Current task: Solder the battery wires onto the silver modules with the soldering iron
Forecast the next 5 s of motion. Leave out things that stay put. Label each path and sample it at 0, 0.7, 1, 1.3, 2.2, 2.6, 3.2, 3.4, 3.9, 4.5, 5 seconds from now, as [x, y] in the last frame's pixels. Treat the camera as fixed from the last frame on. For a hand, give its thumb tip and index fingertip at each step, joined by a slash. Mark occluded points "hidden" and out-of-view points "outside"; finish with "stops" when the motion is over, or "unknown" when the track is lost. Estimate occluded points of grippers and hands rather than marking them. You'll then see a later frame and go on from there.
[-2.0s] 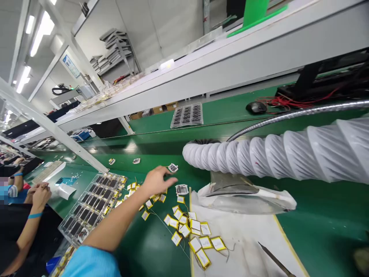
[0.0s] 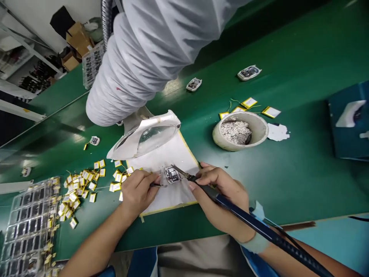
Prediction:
soldering iron with dark blue handle: [228, 205] [224, 208] [223, 210] [223, 211] [224, 209] [221, 206] [222, 206] [223, 208] [222, 210] [223, 207] [223, 207]
black metal tweezers: [156, 185] [161, 186] [160, 186] [160, 186] [142, 180] [137, 176] [139, 175] [144, 174] [145, 173] [140, 175] [142, 170]
left hand: [154, 176]/[159, 177] [158, 177]/[161, 178] [158, 176]/[160, 180] [159, 176]/[160, 179] [146, 176]/[153, 170] [152, 170]/[152, 165] [159, 170]/[158, 170] [163, 172]/[163, 170] [164, 171]/[163, 170] [158, 181]/[156, 178] [159, 172]/[157, 171]
right hand: [188, 179]/[197, 186] [185, 182]/[193, 190] [185, 182]/[193, 191] [184, 183]/[192, 192] [187, 179]/[194, 187] [186, 179]/[193, 188] [186, 179]/[193, 187] [186, 181]/[193, 189] [185, 182]/[192, 190] [187, 180]/[194, 188] [186, 179]/[193, 187]

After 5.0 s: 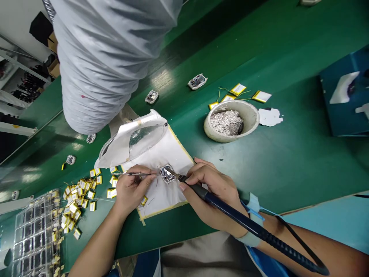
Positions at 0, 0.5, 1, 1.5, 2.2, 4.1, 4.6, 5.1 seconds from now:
soldering iron with dark blue handle: [219, 204] [218, 206] [216, 205] [220, 204] [219, 206] hidden [209, 190] [227, 202]
black metal tweezers: [136, 174] [145, 188] [145, 187] [135, 182] [143, 186] hidden hidden [158, 177]
silver module with circuit board: [167, 173] [167, 173] [167, 173] [167, 173] [167, 173] [82, 160] [78, 154] [78, 154]
silver module with circuit board: [91, 138] [91, 138] [91, 138] [91, 138] [91, 138] [91, 138] [55, 175] [166, 175]
small yellow-edged battery with wires: hidden hidden hidden hidden hidden [89, 187] [72, 150] [72, 150]
left hand: [154, 174]/[152, 173] [160, 175]/[160, 175] [159, 174]/[160, 174] [153, 182]/[152, 180] [159, 176]/[158, 176] [95, 160]/[90, 159] [78, 161]/[85, 158] [169, 179]/[160, 165]

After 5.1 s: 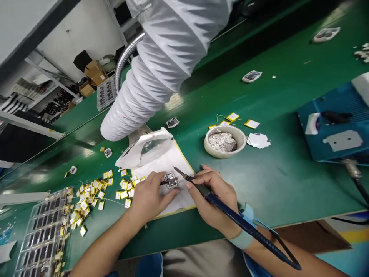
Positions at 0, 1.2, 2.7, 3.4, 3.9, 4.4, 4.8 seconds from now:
soldering iron with dark blue handle: [220, 205] [212, 206] [215, 208] [214, 205] stops
black metal tweezers: [163, 183] [165, 190] [146, 186] [144, 177] [149, 186] [145, 180] [145, 181]
small yellow-edged battery with wires: hidden hidden [146, 190] [156, 178] hidden hidden hidden
left hand: [173, 186]/[166, 173] [162, 184]/[165, 179] [148, 190]/[149, 189] [151, 175]/[156, 168] [163, 181]/[165, 175] [159, 178]/[159, 174] [161, 179]/[162, 174]
right hand: [188, 179]/[193, 185] [182, 185]/[188, 191] [182, 183]/[189, 189] [183, 181]/[188, 187] [183, 182]/[188, 188] stops

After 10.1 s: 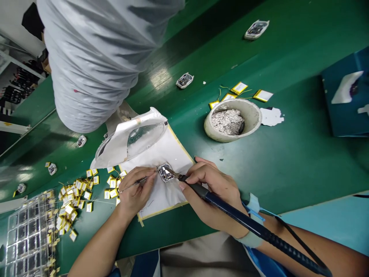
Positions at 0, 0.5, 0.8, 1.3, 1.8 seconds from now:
left hand: [154, 172]/[157, 172] [151, 169]/[151, 167] [154, 173]/[156, 172] [154, 173]/[156, 172] [139, 176]/[145, 173]

